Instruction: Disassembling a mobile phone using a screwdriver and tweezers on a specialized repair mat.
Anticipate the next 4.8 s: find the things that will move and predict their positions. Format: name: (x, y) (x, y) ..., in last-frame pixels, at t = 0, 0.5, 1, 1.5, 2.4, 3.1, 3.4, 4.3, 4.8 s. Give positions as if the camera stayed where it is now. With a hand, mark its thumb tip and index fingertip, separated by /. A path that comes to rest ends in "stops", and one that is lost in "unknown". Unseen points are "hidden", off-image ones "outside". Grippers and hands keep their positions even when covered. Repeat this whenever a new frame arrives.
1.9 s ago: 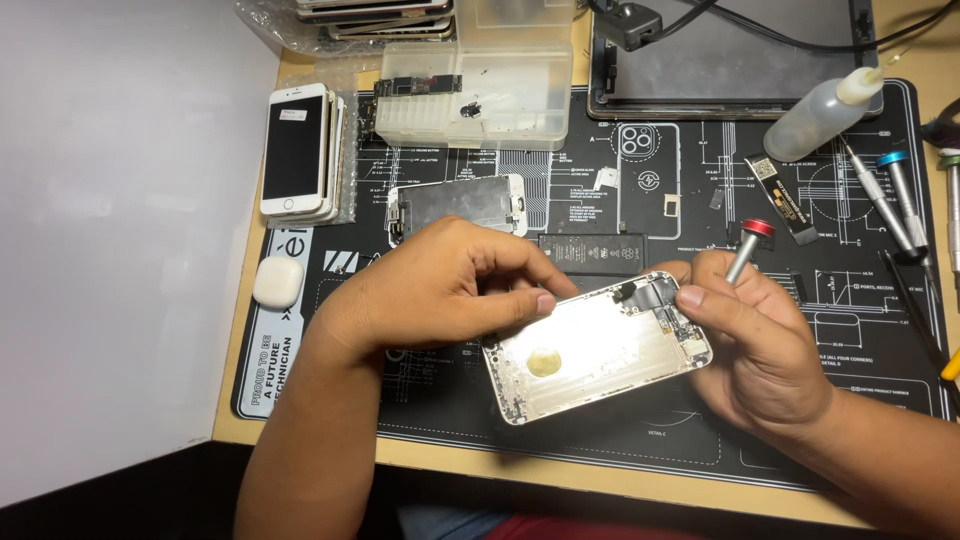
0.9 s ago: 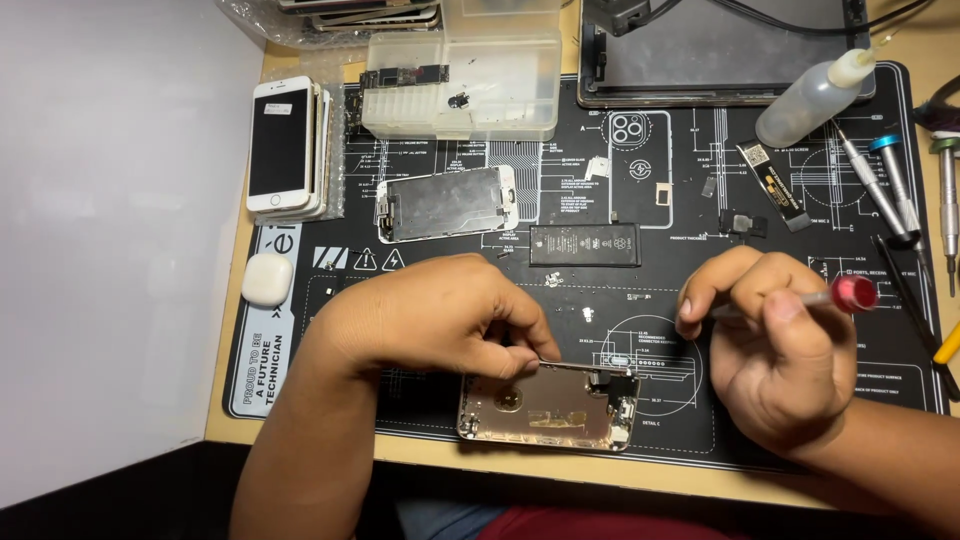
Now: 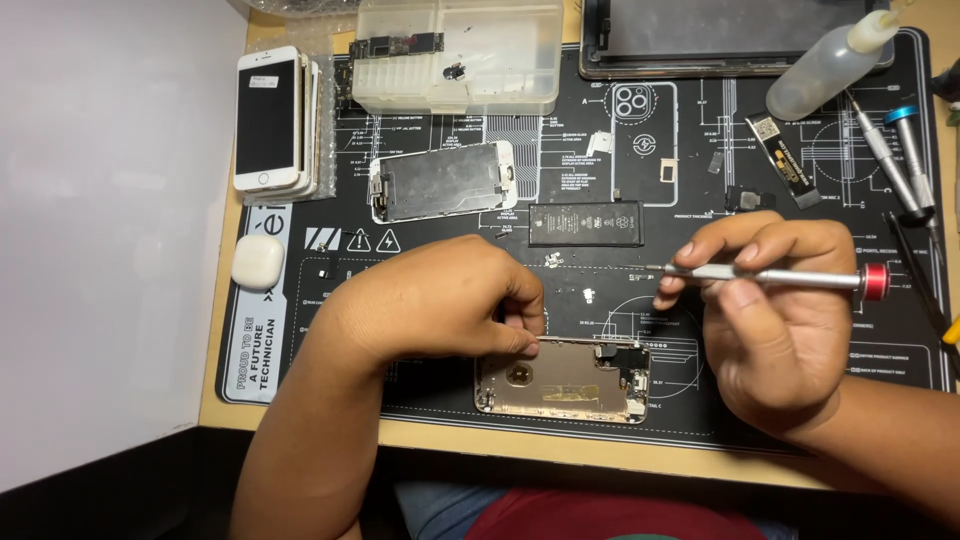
gold phone rear housing: (562, 381) (570, 388) (608, 371) (682, 333) (697, 345) (694, 342) (699, 329) (682, 283) (668, 301)
silver screwdriver with red cap: (765, 276) (788, 289) (850, 282) outside (941, 268) (952, 266) (937, 245) (842, 298) (811, 327)
left hand: (525, 342)/(521, 347) (540, 371)/(548, 354) (577, 346)/(651, 296) (626, 363)/(666, 215) (675, 354)/(684, 258) (670, 346)/(697, 254) (675, 322)/(711, 236) (686, 251)/(667, 222) (694, 246)/(684, 241)
right hand: (734, 285)/(760, 262) (742, 283)/(790, 277) (784, 280)/(942, 203) (936, 208)/(861, 228) (857, 268)/outside (863, 268)/outside (918, 260)/(959, 180) (757, 294)/(722, 249) (736, 324)/(709, 290)

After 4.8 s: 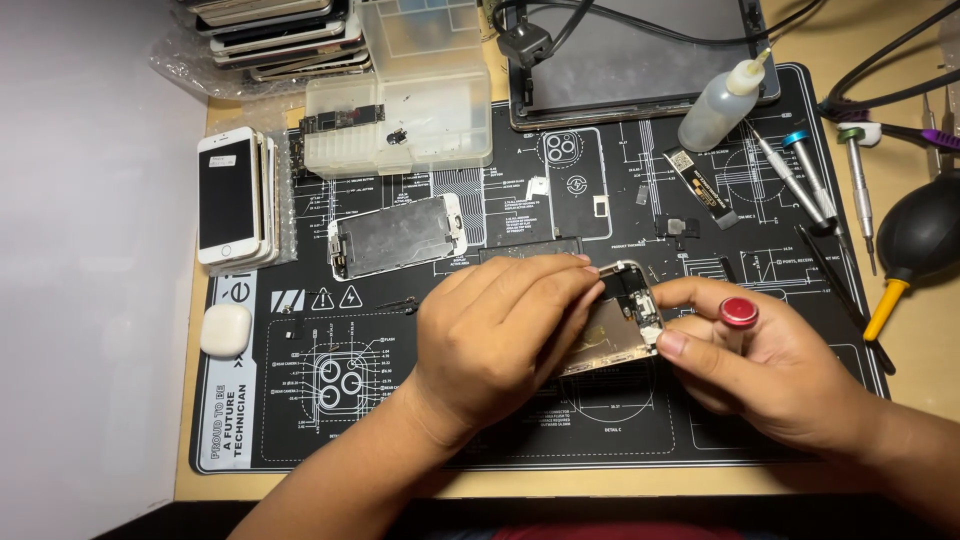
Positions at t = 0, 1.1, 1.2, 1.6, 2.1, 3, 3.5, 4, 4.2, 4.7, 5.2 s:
gold phone rear housing: (597, 330) (603, 337) (603, 337) (600, 336) (598, 337) (614, 331) (611, 331) (611, 333) (583, 336) (591, 349) (594, 342)
left hand: (596, 284)/(590, 278) (597, 299)/(590, 298) (596, 298)/(590, 300) (592, 294)/(589, 297) (585, 299)/(585, 299) (607, 306)/(612, 293) (598, 303)/(599, 299) (593, 306)/(598, 298) (618, 332)/(593, 302) (587, 328)/(583, 315) (584, 323)/(575, 315)
right hand: (669, 343)/(644, 313) (666, 349)/(619, 320) (666, 350)/(621, 316) (667, 350)/(624, 310) (662, 350)/(610, 314) (678, 350)/(642, 305) (673, 350)/(635, 298) (673, 349)/(634, 304) (668, 350)/(627, 318) (659, 345)/(618, 321) (663, 337)/(656, 304)

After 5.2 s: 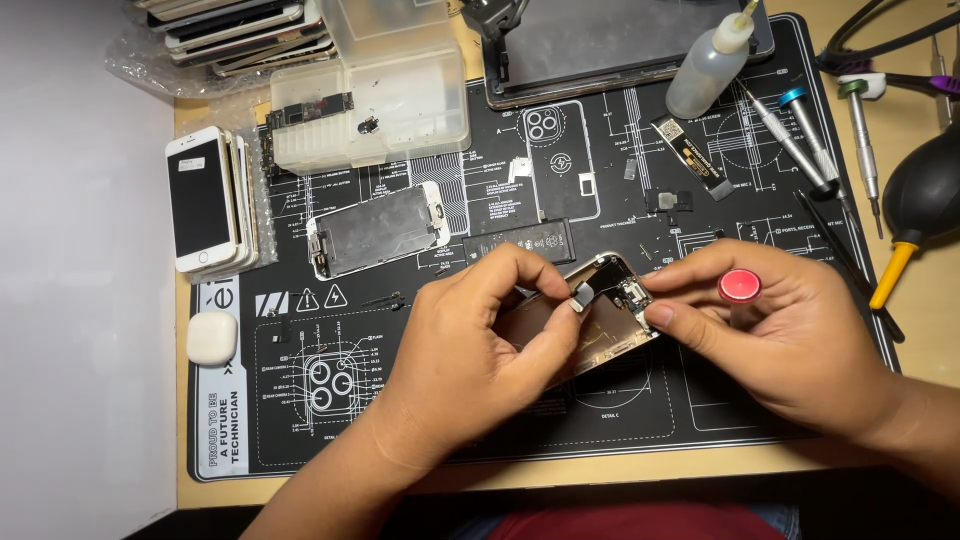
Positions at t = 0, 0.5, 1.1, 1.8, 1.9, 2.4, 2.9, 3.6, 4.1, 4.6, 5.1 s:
gold phone rear housing: (582, 330) (600, 313) (590, 324) (578, 327) (571, 319) (570, 329) (559, 324) (547, 322) (548, 317) (550, 315) (552, 324)
silver screwdriver with red cap: (737, 310) (762, 290) (751, 289) (730, 289) (730, 285) (734, 265) (819, 185) (751, 138) (768, 143) stops
black tweezers: (847, 262) (847, 262) (847, 262) (847, 262) (847, 262) (847, 262) hidden hidden (833, 238) (841, 251) (833, 207)
left hand: (567, 313)/(557, 305) (592, 310)/(602, 264) (583, 298)/(583, 294) (570, 292)/(567, 286) (565, 278)/(558, 279) (589, 311)/(558, 276) (571, 300)/(545, 274) (562, 299)/(538, 272) (558, 294)/(534, 270) (560, 291)/(536, 268) (565, 299)/(541, 276)
right hand: (656, 320)/(647, 285) (670, 292)/(661, 272) (662, 301)/(658, 278) (658, 306)/(640, 275) (663, 307)/(644, 268) (683, 277)/(660, 262) (817, 194)/(826, 148) (758, 146)/(753, 134) (834, 233)/(872, 265) (837, 261)/(870, 266) (800, 245)/(827, 180)

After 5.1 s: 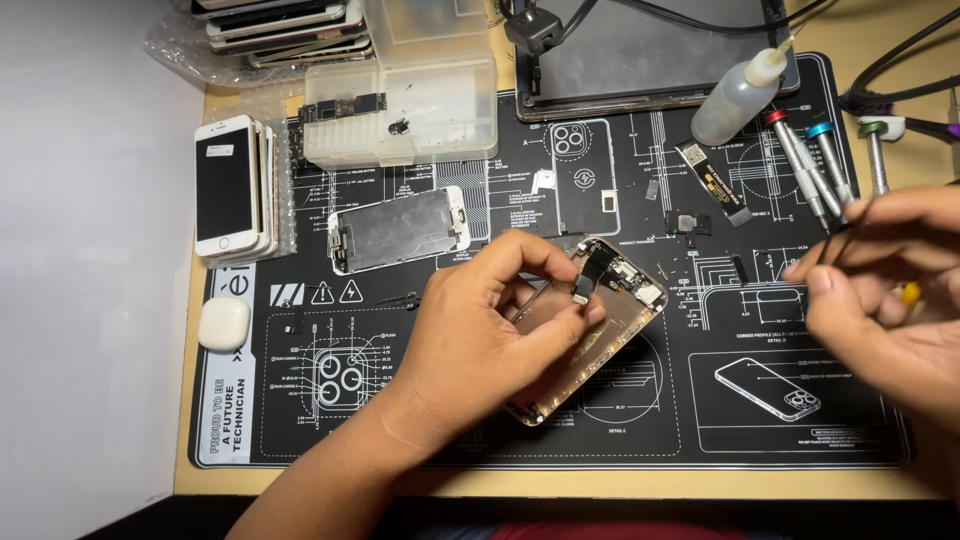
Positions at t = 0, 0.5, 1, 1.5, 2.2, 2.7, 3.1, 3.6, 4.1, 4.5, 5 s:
gold phone rear housing: (576, 333) (579, 333) (582, 345) (591, 352) stops
black tweezers: (855, 240) (880, 297) (855, 262) (861, 272) (841, 330) (832, 380) (837, 347) (835, 308) (840, 328) (828, 342) (826, 337)
left hand: (590, 310)/(569, 285) (595, 311)/(548, 247) (605, 324)/(584, 242) (613, 330)/(598, 249) (612, 327)/(611, 245) (612, 327)/(615, 247) (616, 327)/(615, 250) (614, 330)/(618, 256) stops
right hand: (818, 274)/(849, 214) (853, 326)/(831, 271) (818, 313)/(808, 280) (842, 271)/(882, 250) (771, 297)/(793, 318) (740, 353)/(754, 318) (740, 327)/(758, 310) (761, 297)/(794, 294) (751, 304)/(803, 313) (735, 326)/(757, 310) (724, 324)/(745, 303)

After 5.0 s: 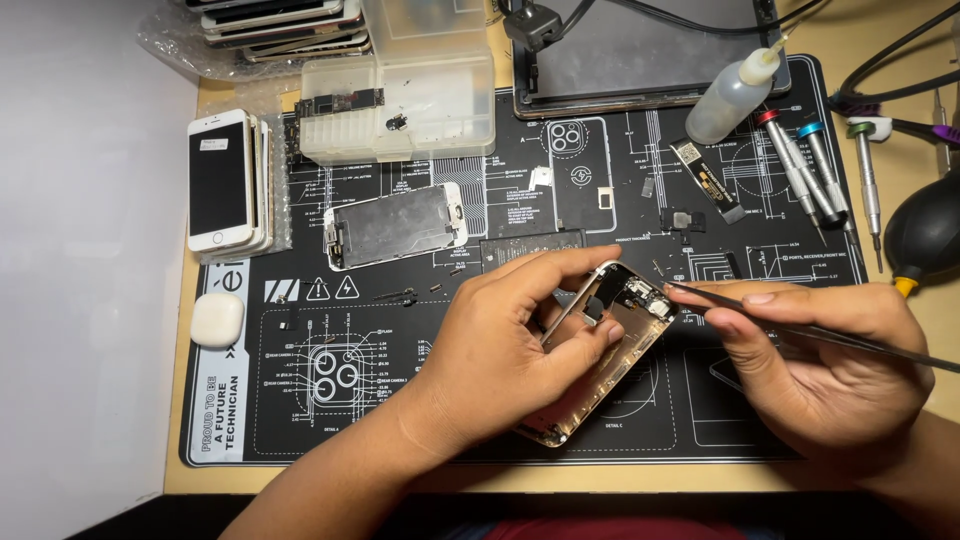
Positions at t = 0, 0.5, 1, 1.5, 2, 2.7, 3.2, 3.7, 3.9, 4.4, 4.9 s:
black tweezers: (818, 330) (817, 333) (812, 353) (817, 363) (776, 405) (815, 353) (796, 321) (797, 293) (813, 276) (796, 341) (790, 285)
right hand: (717, 321)/(738, 300) (720, 321)/(740, 300) (708, 337)/(730, 312) (728, 343)/(729, 322) (696, 359)/(732, 351) (716, 332)/(723, 314) (713, 320)/(742, 300) (719, 304)/(737, 291) (724, 293)/(742, 284) (698, 324)/(714, 299) (730, 300)/(760, 283)

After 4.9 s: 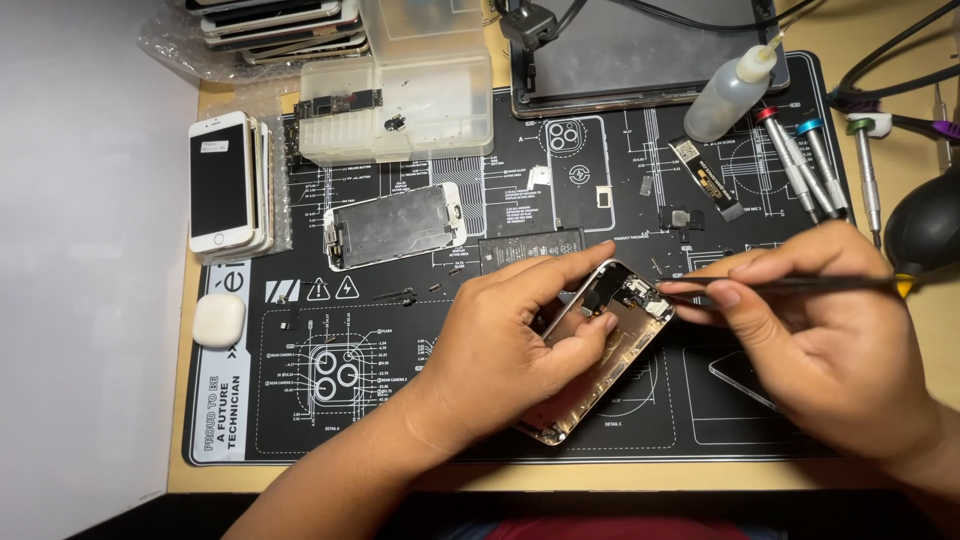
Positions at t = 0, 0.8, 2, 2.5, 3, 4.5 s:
black tweezers: (787, 282) (808, 273) (802, 309) (778, 302) (791, 350) (815, 323)
right hand: (727, 297)/(757, 280) (718, 290)/(739, 276) (706, 308)/(726, 292) (707, 310)/(728, 293) (689, 325)/(708, 308) (723, 314)/(745, 311)

